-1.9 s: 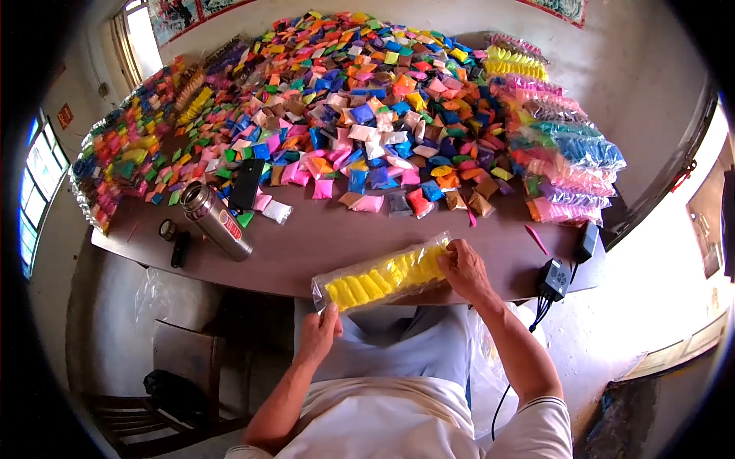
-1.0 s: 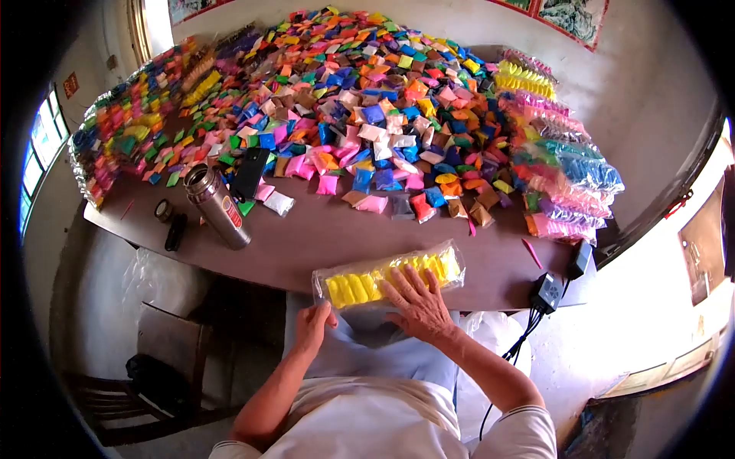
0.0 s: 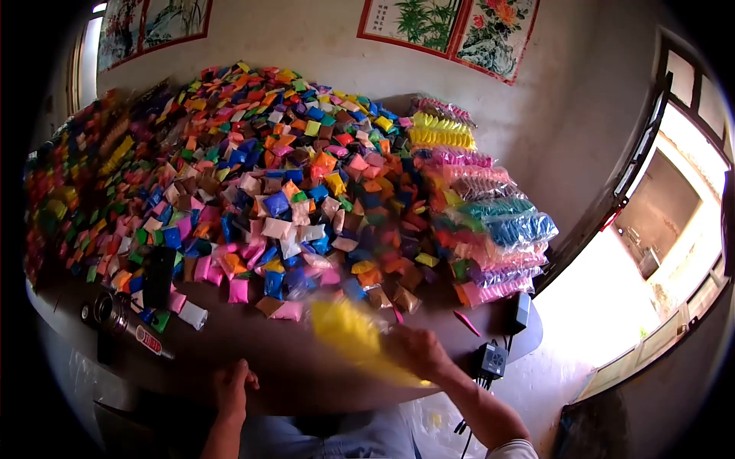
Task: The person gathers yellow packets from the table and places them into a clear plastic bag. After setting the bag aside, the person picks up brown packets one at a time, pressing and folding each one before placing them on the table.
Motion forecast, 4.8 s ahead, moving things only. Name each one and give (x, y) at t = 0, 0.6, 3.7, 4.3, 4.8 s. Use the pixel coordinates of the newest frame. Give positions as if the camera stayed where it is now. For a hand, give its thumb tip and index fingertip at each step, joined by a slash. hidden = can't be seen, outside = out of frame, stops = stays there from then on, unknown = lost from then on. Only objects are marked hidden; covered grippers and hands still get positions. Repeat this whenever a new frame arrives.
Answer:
clear plastic bag of yellow packets: (358, 339) (408, 347) (439, 127) stops
left hand: (243, 362)/(247, 376) (277, 359)/(272, 371) unknown
right hand: (387, 344)/(383, 336) (413, 330)/(411, 329) unknown

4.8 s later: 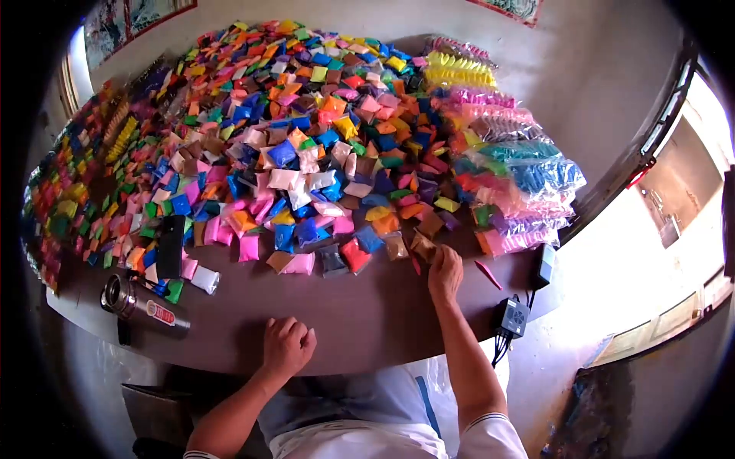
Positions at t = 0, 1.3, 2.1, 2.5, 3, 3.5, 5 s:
brown packet: (424, 247) (292, 303) stops
left hand: (312, 332)/(303, 338) (286, 318)/(287, 310) (293, 315)/(296, 320) (293, 315)/(294, 321) (287, 314)/(294, 320) (285, 315)/(294, 321) (280, 312)/(293, 320)
right hand: (440, 248)/(440, 246) (283, 304)/(282, 297) (284, 307)/(282, 306) (284, 307)/(281, 305) (284, 304)/(284, 308) (286, 299)/(286, 306) (287, 306)/(283, 299)

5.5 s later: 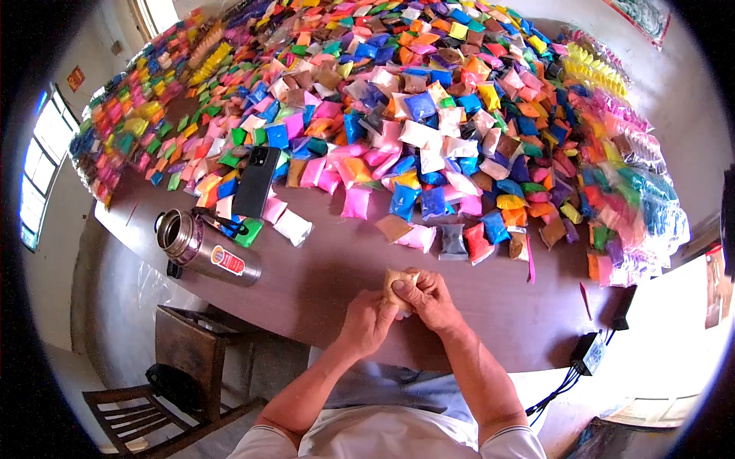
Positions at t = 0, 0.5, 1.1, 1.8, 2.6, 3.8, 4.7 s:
brown packet: (399, 287) (404, 289) (401, 287) (403, 286) (410, 278) (314, 267) (316, 265)
left hand: (397, 302)/(398, 305) (401, 306)/(398, 312) (393, 301)/(396, 309) (394, 299)/(397, 311) (401, 305)/(396, 313) (406, 317)/(403, 298) (393, 307)/(387, 310)
right hand: (398, 283)/(391, 285) (402, 278)/(395, 294) (407, 275)/(396, 294) (395, 290)/(391, 293) (406, 274)/(398, 274) (322, 269)/(312, 258) (390, 229)/(388, 221)

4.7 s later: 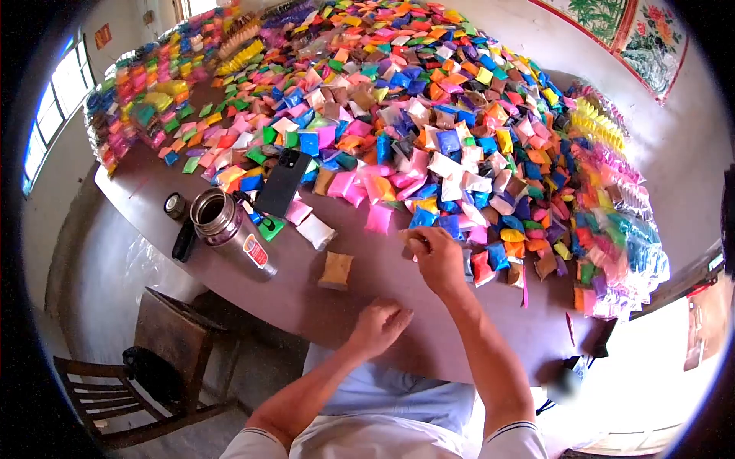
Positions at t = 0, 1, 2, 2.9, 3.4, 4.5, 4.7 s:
brown packet: (415, 244) (419, 307) (422, 309) (420, 307) (400, 283) (358, 272) (360, 273)
left hand: (411, 314)/(402, 317) (414, 311)/(409, 314) (401, 306)/(397, 319) (414, 311)/(407, 317) (425, 330)/(407, 334) (413, 342)/(414, 319) (413, 343)/(411, 314)
right hand: (415, 244)/(413, 238) (423, 308)/(415, 303) (424, 310)/(419, 300) (421, 308)/(409, 306) (403, 278)/(401, 270) (350, 281)/(350, 262) (348, 280)/(348, 263)

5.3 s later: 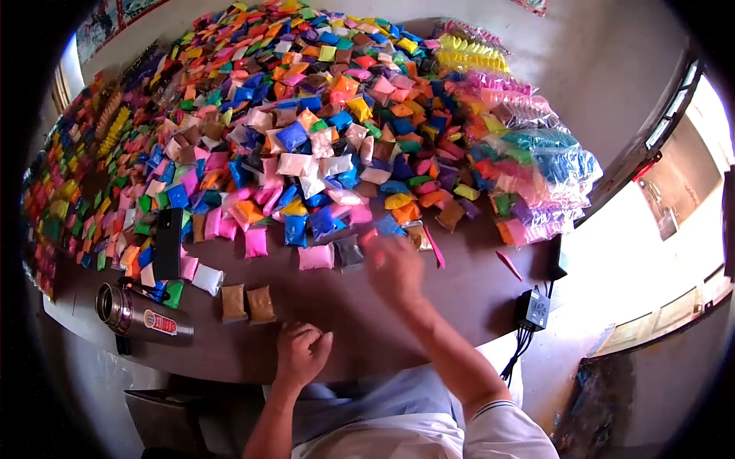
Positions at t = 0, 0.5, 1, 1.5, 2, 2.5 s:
brown packet: (418, 236) (419, 233) (320, 318) (324, 315) (319, 317) (329, 317)
left hand: (329, 336)/(321, 342) (328, 334)/(321, 341) (317, 331)/(317, 325) (319, 331)/(318, 329) (314, 328)/(316, 333) (312, 332)/(317, 332)
right hand: (369, 253)/(370, 245) (419, 245)/(431, 232) (328, 330)/(316, 303) (315, 317)/(311, 315) (324, 314)/(314, 315) (321, 327)/(320, 316)

